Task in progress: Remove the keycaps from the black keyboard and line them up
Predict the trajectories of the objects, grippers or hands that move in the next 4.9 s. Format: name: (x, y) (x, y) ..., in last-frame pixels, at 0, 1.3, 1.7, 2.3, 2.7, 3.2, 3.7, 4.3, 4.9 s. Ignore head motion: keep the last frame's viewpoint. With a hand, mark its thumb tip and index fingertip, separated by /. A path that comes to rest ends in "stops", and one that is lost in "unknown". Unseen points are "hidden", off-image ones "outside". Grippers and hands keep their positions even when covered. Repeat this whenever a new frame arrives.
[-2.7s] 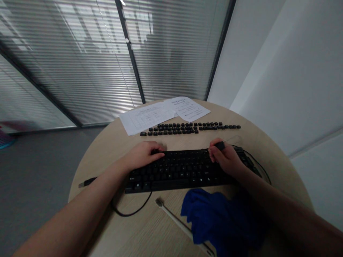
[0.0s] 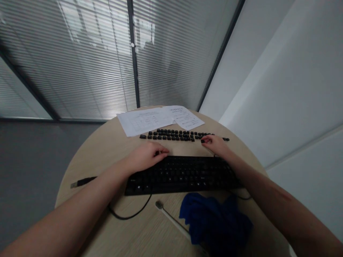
keycap puller with black handle: hidden hidden (235, 149) (214, 157) (216, 157) (215, 157) (214, 158) (213, 160) (216, 161)
right hand: (203, 144)/(201, 140) (199, 140)/(198, 139) (242, 134)/(224, 145) (214, 154)/(211, 155) (211, 156)/(213, 159) (209, 152)/(212, 157) (210, 151)/(212, 159) (206, 161)/(210, 167) (210, 158)/(213, 169)

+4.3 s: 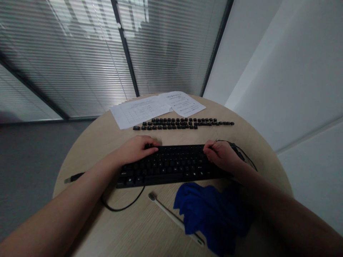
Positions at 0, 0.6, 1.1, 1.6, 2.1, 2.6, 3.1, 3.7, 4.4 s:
keycap puller with black handle: (210, 148) (214, 149) (218, 145) (197, 161) (191, 167) (194, 169) (193, 168) (193, 169) hidden
black keycap: hidden hidden (206, 147) (178, 156) (170, 161) (171, 162) (171, 161) (168, 160) (172, 161)
left hand: (157, 149)/(160, 148) (157, 149)/(160, 148) (157, 149)/(160, 149) (169, 156)/(175, 145) (169, 168)/(174, 159) (170, 168)/(172, 161) (170, 166)/(171, 160) (169, 164)/(170, 158) (172, 162)/(173, 161)
right hand: (202, 150)/(207, 156) (206, 146)/(211, 157) (223, 134)/(217, 145) (198, 165)/(192, 166) (192, 172)/(185, 172) (191, 173)/(184, 174) (191, 172)/(184, 174) (189, 173)/(184, 176) (195, 166)/(182, 163)

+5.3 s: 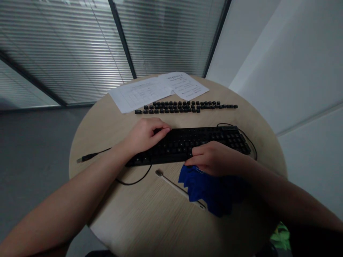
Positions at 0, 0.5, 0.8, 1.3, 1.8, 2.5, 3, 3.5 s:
keycap puller with black handle: (197, 168) (205, 142) (206, 140) (204, 142) (209, 139) (206, 140) hidden hidden
black keycap: (186, 144) (192, 146) (190, 146) (188, 149) (187, 142) (191, 137) (207, 110) (202, 110)
left hand: (168, 130)/(170, 133) (175, 139)/(180, 136) (185, 149)/(192, 140) (186, 150)/(188, 147) (182, 145)/(182, 140) (183, 146)/(184, 137) (162, 127)/(164, 127) (163, 128)/(166, 128)
right hand: (197, 164)/(186, 166) (193, 150)/(185, 141) (193, 153)/(186, 131) (189, 153)/(187, 139) (194, 146)/(190, 139) (195, 140)/(192, 136) (209, 112)/(208, 110) (205, 113)/(204, 111)

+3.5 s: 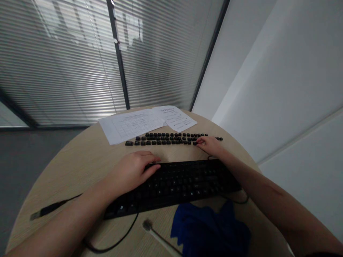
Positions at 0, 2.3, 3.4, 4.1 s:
keycap puller with black handle: hidden (245, 157) (223, 156) (226, 158)
right hand: (198, 145)/(196, 143) (259, 140)/(231, 152) (228, 148)/(219, 157) (233, 150)/(221, 158)

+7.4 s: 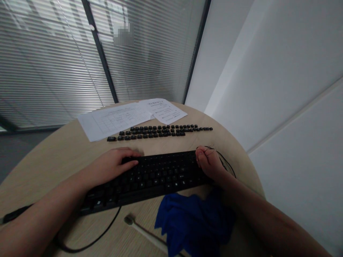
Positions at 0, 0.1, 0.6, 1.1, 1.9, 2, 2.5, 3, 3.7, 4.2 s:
keycap puller with black handle: (202, 154) (202, 154) (207, 153) (203, 159) (171, 202) (171, 202) (171, 201) (173, 204) (204, 217) (198, 230)
black keycap: hidden hidden (192, 156) (187, 153) (156, 190) (156, 189) (156, 189) (157, 192) (156, 196) (166, 213)
left hand: (137, 161)/(143, 156) (137, 161)/(142, 156) (138, 162)/(143, 157) (143, 161)/(148, 156) (157, 197)/(159, 196) (158, 197)/(159, 195) (159, 197)/(156, 194) (159, 197)/(155, 193) (158, 201)/(156, 193) (168, 224)/(153, 222)
right hand: (195, 151)/(199, 161) (197, 151)/(200, 162) (207, 143)/(205, 154) (199, 156)/(197, 162) (182, 218)/(181, 223) (182, 219)/(183, 223) (183, 220)/(184, 224) (184, 225)/(185, 227) (184, 231)/(175, 224) (178, 229)/(173, 226)

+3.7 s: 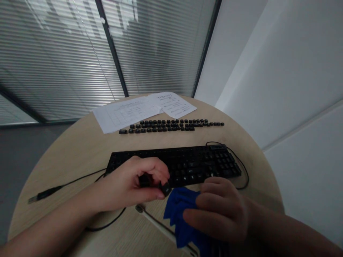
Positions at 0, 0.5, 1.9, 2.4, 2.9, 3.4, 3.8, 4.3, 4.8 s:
keycap puller with black handle: (214, 214) (208, 225) hidden hidden hidden hidden (240, 118) (228, 131) (224, 140)
black keycap: (166, 189) (175, 206) (199, 128) stops
left hand: (167, 193)/(165, 185) (177, 216)/(162, 213) (140, 141)/(139, 147) (141, 142)/(141, 149) (142, 143)/(141, 149) (144, 143)/(143, 148) (145, 145)/(146, 150) (141, 141)/(145, 145) (145, 143)/(147, 148)
right hand: (193, 225)/(184, 217) (187, 222)/(181, 218) (200, 131)/(199, 131) (201, 132)/(199, 132) (200, 131)/(197, 130) (202, 129)/(199, 128) (253, 102)/(230, 111) (225, 130)/(225, 130) (229, 129)/(221, 139)

